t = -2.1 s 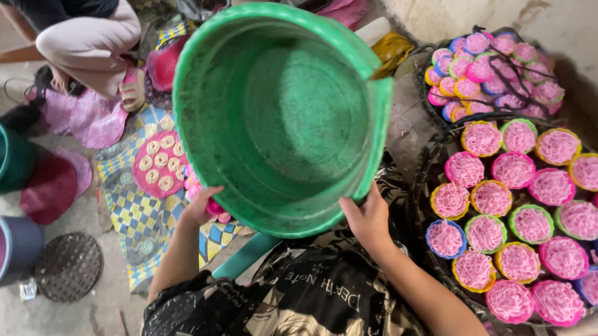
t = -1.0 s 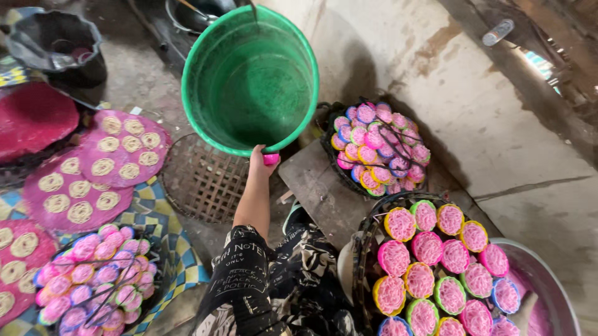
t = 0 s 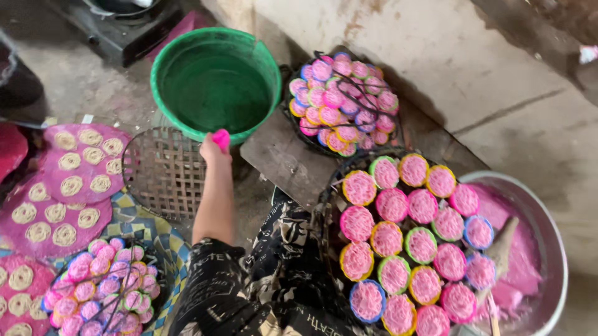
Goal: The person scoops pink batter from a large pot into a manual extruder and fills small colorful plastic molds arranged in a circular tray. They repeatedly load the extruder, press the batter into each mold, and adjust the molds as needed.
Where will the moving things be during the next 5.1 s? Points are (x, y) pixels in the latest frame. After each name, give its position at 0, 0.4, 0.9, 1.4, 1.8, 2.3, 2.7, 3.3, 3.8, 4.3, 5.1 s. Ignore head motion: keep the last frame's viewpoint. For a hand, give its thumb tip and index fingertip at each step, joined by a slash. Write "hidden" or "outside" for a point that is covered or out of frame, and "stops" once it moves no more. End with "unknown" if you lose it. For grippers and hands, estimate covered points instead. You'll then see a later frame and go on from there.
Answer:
pink plastic mold: (221, 139) (308, 148) (433, 288) (428, 280) (428, 277) (432, 277) (447, 294) stops
extruder plunger with wooden handle: (500, 252) (500, 252) (500, 252) (500, 252) (486, 258) (557, 303) outside outside (546, 320) (544, 316) (517, 319)
extruder barrel with wooden handle: hidden hidden hidden hidden hidden (501, 274) (518, 302) (506, 303) (479, 287) (480, 277) (453, 277)
left hand: (207, 122)/(211, 122) (305, 130)/(312, 127) (425, 264)/(429, 258) (416, 256)/(425, 240) (419, 252)/(427, 240) (425, 249)/(437, 239) (512, 163)/(546, 190) (520, 135)/outside (467, 133)/(527, 135) (472, 133)/(524, 142) (453, 128)/(502, 152)

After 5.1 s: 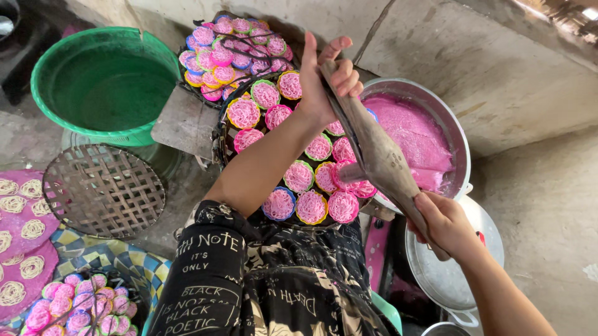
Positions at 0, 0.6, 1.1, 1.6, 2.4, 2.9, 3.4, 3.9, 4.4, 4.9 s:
extruder plunger with wooden handle: (383, 161) (442, 124) (561, 222) (475, 173) (404, 132) (421, 121) (435, 119) (447, 120) (451, 130) (464, 165)
extruder barrel with wooden handle: (358, 166) (411, 127) (432, 204) (351, 145) (277, 82) (296, 82) (296, 99) (304, 106) (303, 117) (302, 139)
wooden spatula: (432, 225) (432, 225) (432, 225) (432, 225) (423, 191) (458, 197) (436, 204) (446, 202) (398, 202) (451, 192)
left hand: (306, 35)/(349, 42) (406, 142)/(401, 130) (409, 200)/(416, 193) (365, 176)/(376, 154) (308, 116)/(303, 94) (326, 120)/(322, 98) (334, 131)/(329, 106) (343, 143)/(337, 118) (342, 154)/(339, 129) (348, 174)/(352, 151)
right hand: (420, 196)/(411, 212) (442, 179)/(420, 187) (470, 194)/(504, 169) unknown

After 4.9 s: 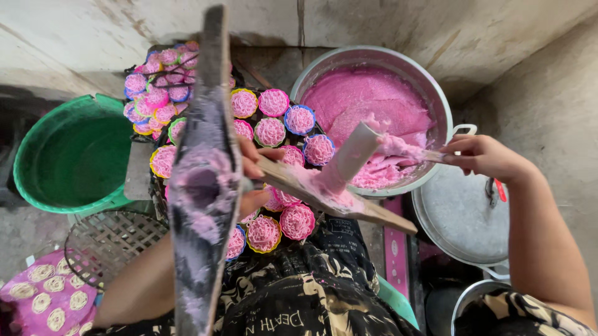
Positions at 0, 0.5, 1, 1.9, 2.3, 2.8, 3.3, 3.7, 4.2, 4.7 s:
extruder plunger with wooden handle: (329, 189) (385, 237) (356, 232) (357, 227) (358, 197) (291, 210) (297, 213) (348, 193) (364, 201) (324, 172)
extruder barrel with wooden handle: (204, 185) (372, 181) (384, 196) (381, 188) (293, 135) (244, 145) (263, 140) (319, 136) (346, 130) (232, 99)
wooden spatula: (432, 155) (420, 168) (521, 169) (480, 193) (331, 11) outside (399, 151) (437, 151) (440, 140) (465, 146)
left hand: (273, 198)/(265, 176) (373, 181)/(381, 160) (371, 190)/(377, 168) (369, 179)/(367, 170) (316, 151)/(319, 115) (262, 143)/(261, 113) (267, 144)/(259, 126) (319, 136)/(313, 120) (337, 134)/(332, 124) (284, 116)/(280, 89)
right hand: (446, 162)/(438, 158) (441, 200)/(431, 188) (496, 199)/(492, 168) (439, 203)/(419, 195) (392, 205)/(376, 193) (383, 239)/(355, 236) (411, 168)/(389, 146) (440, 182)/(452, 163) (433, 178)/(453, 167) (446, 162)/(463, 144)

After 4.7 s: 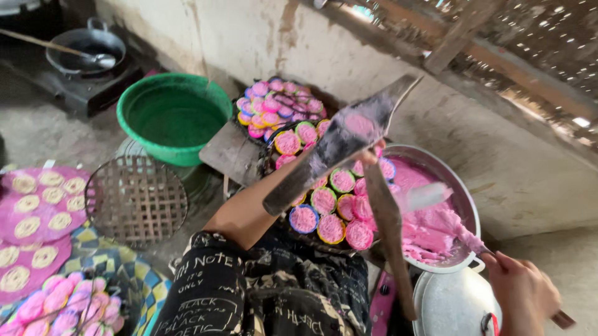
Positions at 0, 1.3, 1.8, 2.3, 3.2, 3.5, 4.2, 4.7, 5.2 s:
extruder plunger with wooden handle: (386, 213) (243, 120) hidden hidden (430, 221) (427, 202) stops
extruder barrel with wooden handle: (355, 129) (229, 149) hidden hidden (413, 227) (409, 206) stops
wooden spatula: (491, 257) hidden hidden (454, 272) stops
dark woven bamboo tray: hidden outside outside outside (121, 133) (185, 127) (283, 93) (279, 81) (160, 99)
blue plastic mold: hidden outside outside outside (181, 98) (257, 99) (342, 106) (372, 138) (372, 138)
yellow plastic mold: hidden outside outside outside (117, 66) (200, 51) (330, 57) (351, 158) (351, 158)
yellow plastic mold: hidden outside outside (70, 173) (209, 126) (282, 136) (348, 136) (346, 153) (346, 153)
yellow plastic mold: hidden outside (19, 240) (20, 213) (140, 183) (210, 183) (313, 157) (322, 185) (322, 185)
yellow plastic mold: hidden outside (2, 217) (24, 174) (192, 167) (270, 179) (340, 162) (340, 176) (340, 176)
green plastic mold: hidden outside (10, 227) (41, 186) (177, 187) (255, 198) (337, 169) (348, 186) (356, 187)
pink plastic mold: hidden outside (5, 222) (31, 179) (184, 176) (263, 188) (341, 159) hidden hidden
coral pink plastic mold: hidden outside outside (18, 169) (201, 154) (277, 164) (344, 154) (354, 164) (364, 174)
left hand: (379, 159)/(386, 141) (226, 169)/(212, 136) outside/(6, 333) outside outside/(19, 183) (68, 162)/(93, 156) (227, 104)/(231, 107) (215, 87)/(223, 89) (21, 105)/(40, 103)
right hand: (481, 254)/(494, 250) (283, 199)/(270, 163) (369, 133)/(369, 120) unknown

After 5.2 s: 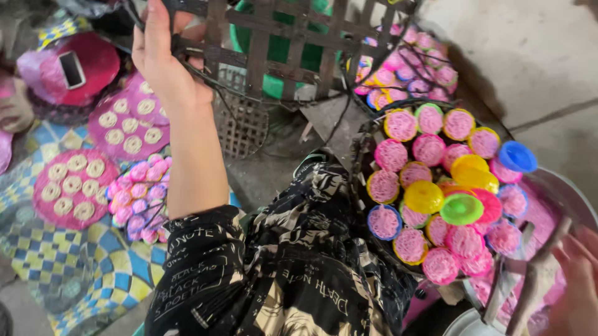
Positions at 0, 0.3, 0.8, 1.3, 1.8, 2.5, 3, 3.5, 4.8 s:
dark woven bamboo tray: (280, 33) (158, 82) (214, 135) (255, 138) stops
yellow plastic mold: (478, 183) (478, 183) (478, 183) (478, 183) (478, 183) (478, 183) (478, 183) (478, 183) (526, 191)
yellow plastic mold: (423, 197) (423, 197) (423, 197) (423, 197) (421, 189) (423, 237) (430, 238) stops
green plastic mold: (461, 209) (461, 209) (461, 209) (454, 208) (449, 205) (510, 245) (430, 213) (425, 203) hidden
pink plastic mold: hidden hidden hidden (460, 192) (473, 210) (492, 235) (406, 210) (400, 211) (400, 211)
left hand: (151, 9)/(167, 10) (108, 95)/(121, 100) (198, 120)/(193, 130) (368, 163)/(378, 116) (408, 213)/(450, 159) (397, 256)/(407, 229) (391, 185)/(391, 171) (378, 204)/(381, 190) (431, 180)/(430, 170)
right hand: (545, 243)/(565, 226) (521, 244)/(532, 229) (541, 275)/(549, 257) (461, 210)/(470, 199) (451, 198)/(460, 194) (508, 236)/(519, 235) (430, 206)/(434, 201) (423, 199)/(425, 191) (538, 191)/(546, 181)

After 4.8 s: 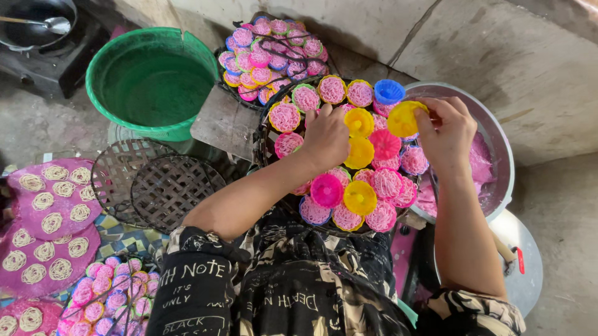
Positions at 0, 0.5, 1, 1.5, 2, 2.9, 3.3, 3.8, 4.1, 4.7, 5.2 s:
yellow plastic mold: (406, 119) (422, 141) (417, 160) (409, 168) stops
yellow plastic mold: (359, 122) (359, 122) (359, 122) (359, 122) (357, 123) (349, 118) (332, 142) stops
yellow plastic mold: (358, 152) (352, 162) stops
left hand: (345, 144)/(339, 136) (339, 159)/(326, 145) (342, 161)/(329, 155) (341, 163)/(327, 160) (349, 121)/(337, 110) (334, 109)/(333, 107) (322, 134)/(321, 127) (322, 130)/(320, 123) (322, 131)/(317, 125) (315, 124)/(305, 113) (292, 121)/(289, 113)
right hand: (419, 111)/(420, 100) (432, 135)/(438, 127) (428, 152)/(432, 148) (412, 158)/(417, 153) (390, 137)/(396, 129) (383, 135)/(386, 128) (397, 135)/(401, 127) (441, 151)/(444, 143) (440, 155)/(442, 146) (467, 164)/(472, 159) (443, 192)/(440, 196)

